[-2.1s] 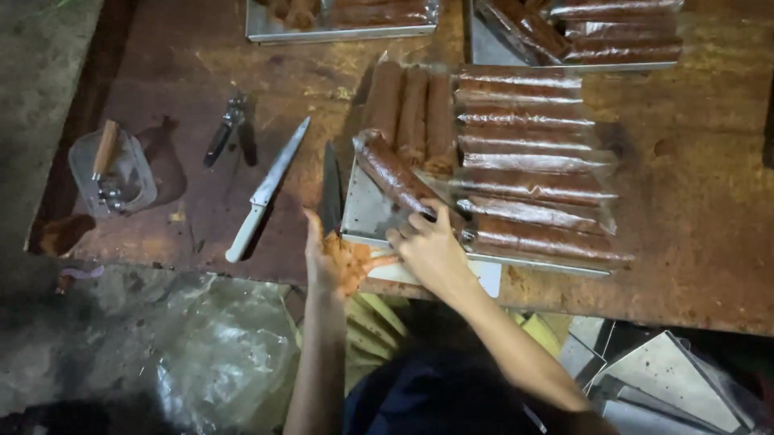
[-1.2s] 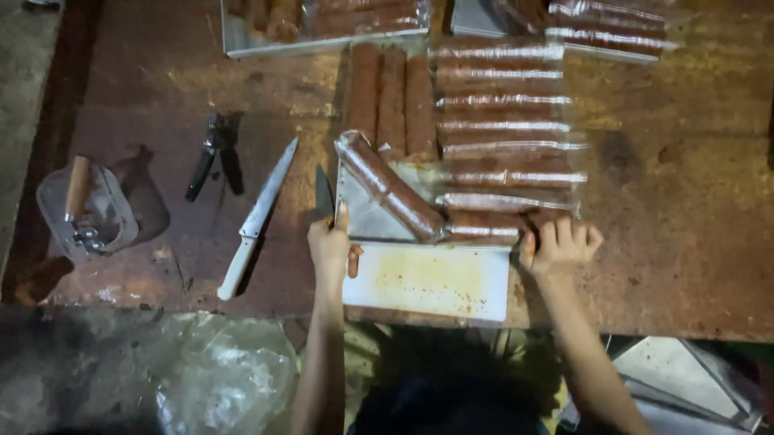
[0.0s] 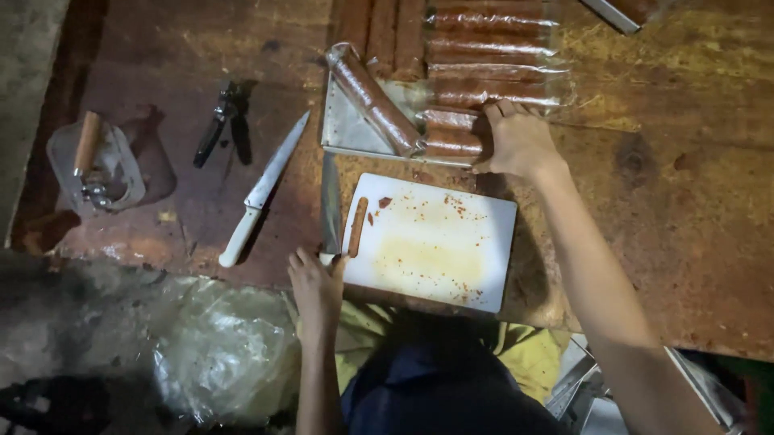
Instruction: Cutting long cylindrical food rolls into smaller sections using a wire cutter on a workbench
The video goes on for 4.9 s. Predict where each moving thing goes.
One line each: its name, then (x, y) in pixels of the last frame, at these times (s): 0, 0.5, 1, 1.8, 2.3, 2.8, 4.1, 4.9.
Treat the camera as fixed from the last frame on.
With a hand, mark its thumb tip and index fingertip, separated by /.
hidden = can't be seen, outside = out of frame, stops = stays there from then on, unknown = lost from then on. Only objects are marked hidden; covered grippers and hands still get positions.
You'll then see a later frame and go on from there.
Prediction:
rectangular metal tray: (429, 75) (411, 133) stops
white-handled knife: (265, 187) (265, 187) (267, 183) (302, 263) (316, 274) (317, 275) hidden (290, 260)
white-handled knife: (329, 217) (321, 250) (312, 239) (325, 251) (330, 244) (336, 245) (345, 248) (356, 236)
left hand: (343, 253)/(295, 246) (320, 263)/(315, 272) (248, 244)/(237, 247) (297, 310)/(294, 309) (282, 340)/(283, 328) (267, 340)/(269, 338) (283, 305)/(275, 318) (273, 321)/(268, 317)
right hand: (474, 175)/(484, 114) (424, 204)/(452, 163) (378, 277)/(386, 249) (400, 259)/(388, 246) (404, 263)/(394, 251) (404, 257)/(396, 248) (405, 265)/(406, 253) (418, 236)/(423, 247)

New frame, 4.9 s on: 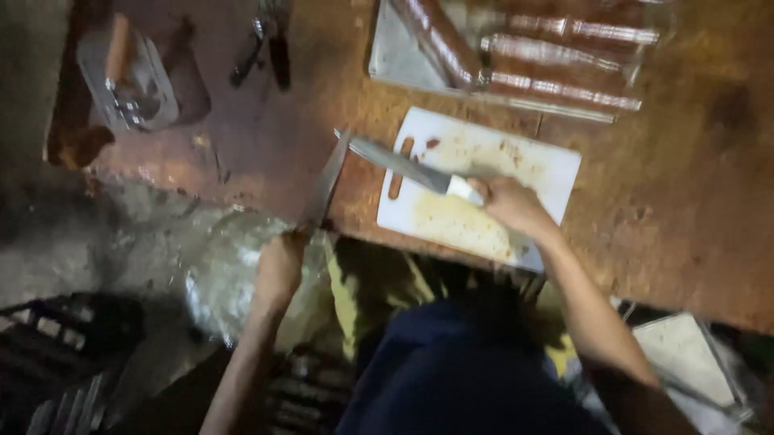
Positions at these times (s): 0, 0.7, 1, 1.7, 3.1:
white-handled knife: (321, 199) (306, 201) (351, 207) (345, 199) (283, 140)
left hand: (304, 258)/(299, 254) (309, 252)/(301, 259) (330, 251)/(314, 254) (332, 251)/(333, 248) (361, 188)/(329, 174)
right hand: (469, 180)/(469, 194) (466, 180)/(470, 197) (471, 187)/(475, 202) (472, 187)/(474, 201) (438, 215)/(431, 196)

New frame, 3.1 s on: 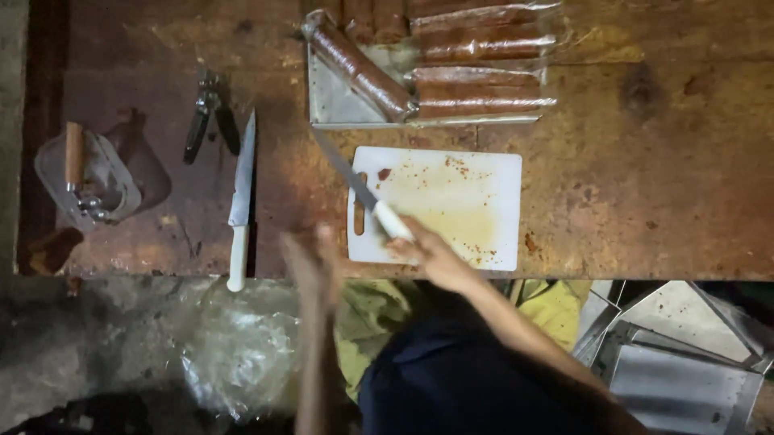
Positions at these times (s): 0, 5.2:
white-handled knife: (363, 193) (307, 201)

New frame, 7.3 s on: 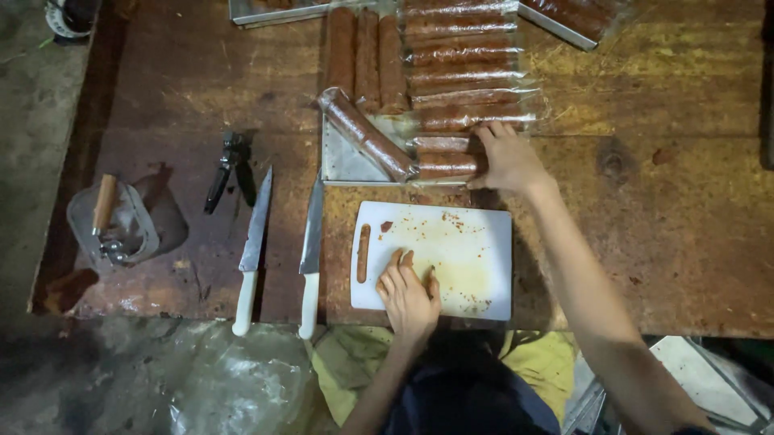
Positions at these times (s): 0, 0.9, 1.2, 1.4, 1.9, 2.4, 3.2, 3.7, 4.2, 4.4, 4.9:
brown food roll: (369, 135) (369, 135) (369, 135) (369, 135) (369, 135) (369, 135) (369, 135) (369, 135) (355, 125) (358, 148) (435, 263)
pair of wrapped brown rolls: (466, 157) (467, 157) (468, 159) (469, 160) (562, 143) (551, 196) stops
pair of wrapped brown rolls: (472, 109) (472, 109) (472, 109) (472, 109) (472, 109) (467, 110) (519, 71) (605, 172) (607, 188) stops
clear plastic wrapper: (369, 135) (369, 135) (369, 135) (369, 135) (369, 135) (369, 135) (369, 135) (369, 135) (355, 126) (358, 148) (428, 270)
left hand: (433, 275)/(410, 253) (431, 275)/(410, 255) (431, 276)/(410, 255) (431, 276)/(410, 256) (432, 276)/(412, 255) (433, 279)/(413, 260) (431, 282)/(412, 267) (428, 283)/(411, 266) (367, 295)/(364, 287) (344, 288)/(360, 281) (415, 271)/(422, 274)
right hand: (472, 193)/(477, 136) (469, 196)/(474, 136) (469, 198)/(474, 142) (473, 198)/(477, 156) (542, 195)/(579, 155) (495, 149)/(515, 95) (500, 125)/(552, 83) (574, 163)/(628, 151) (371, 167)/(373, 142) (387, 193)/(378, 160) (439, 298)/(445, 249)

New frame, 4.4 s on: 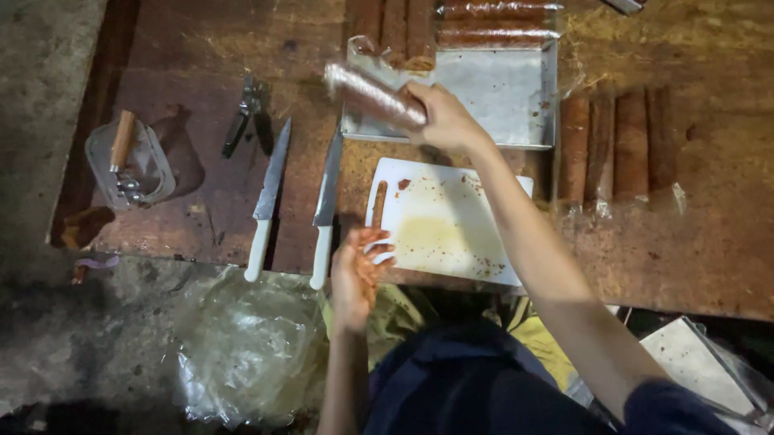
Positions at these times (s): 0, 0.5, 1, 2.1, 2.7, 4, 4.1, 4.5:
white-handled knife: (325, 209) (325, 209) (325, 209) (325, 209) (325, 209) (402, 189) (402, 187) (406, 180)
brown food roll: (379, 98) (449, 223) (476, 196) (472, 220) (472, 220) (447, 224) stops
wrapped brown rolls: (497, 25) (497, 25) hidden (475, 40) (636, 57) (625, 129) stops
clear plastic wrapper: (379, 98) (443, 229) (295, 220) hidden hidden hidden hidden hidden
left hand: (358, 235)/(374, 231) (428, 228)/(435, 232) (260, 270)/(267, 259) (291, 367)/(291, 369) (249, 291)/(243, 283) (397, 245)/(387, 248) (401, 236)/(391, 241) (402, 231)/(393, 238)
right hand: (406, 144)/(399, 109) (451, 253)/(461, 206) (466, 218)/(462, 183) (510, 65)/(522, 43) (599, 111)/(645, 80) (412, 239)/(416, 208) (412, 238)/(416, 209) (414, 233)/(417, 209)

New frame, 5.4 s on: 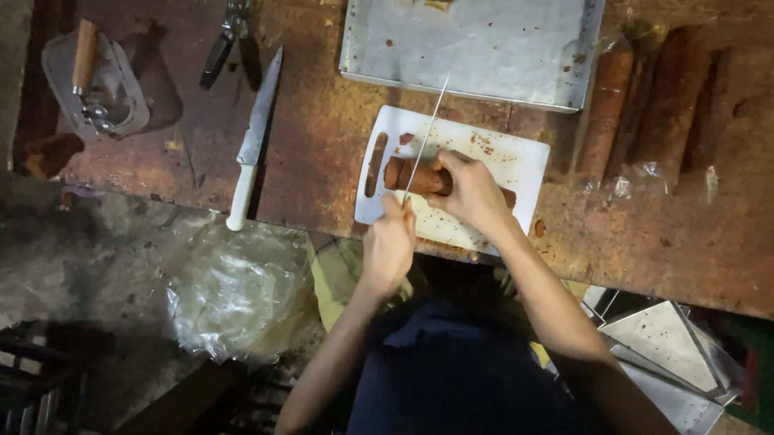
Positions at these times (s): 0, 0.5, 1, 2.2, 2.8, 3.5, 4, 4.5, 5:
white-handled knife: (423, 145) (406, 198) (429, 165) (451, 146) (413, 231) (468, 147) (423, 232) (482, 150) (430, 235)
left hand: (412, 210)/(400, 216) (399, 258)/(384, 255) (416, 231)/(402, 234) (437, 207)/(424, 211) (410, 275)/(393, 280) (455, 205)/(442, 212) (421, 282)/(403, 286) (474, 203)/(458, 207) (417, 286)/(404, 289)
right hand: (429, 203)/(436, 173) (427, 197)/(437, 174) (441, 207)/(446, 173) (453, 208)/(462, 177) (453, 206)/(465, 177) (465, 211)/(477, 182) (473, 218)/(483, 184) (479, 219)/(492, 192) (479, 214)/(494, 189)

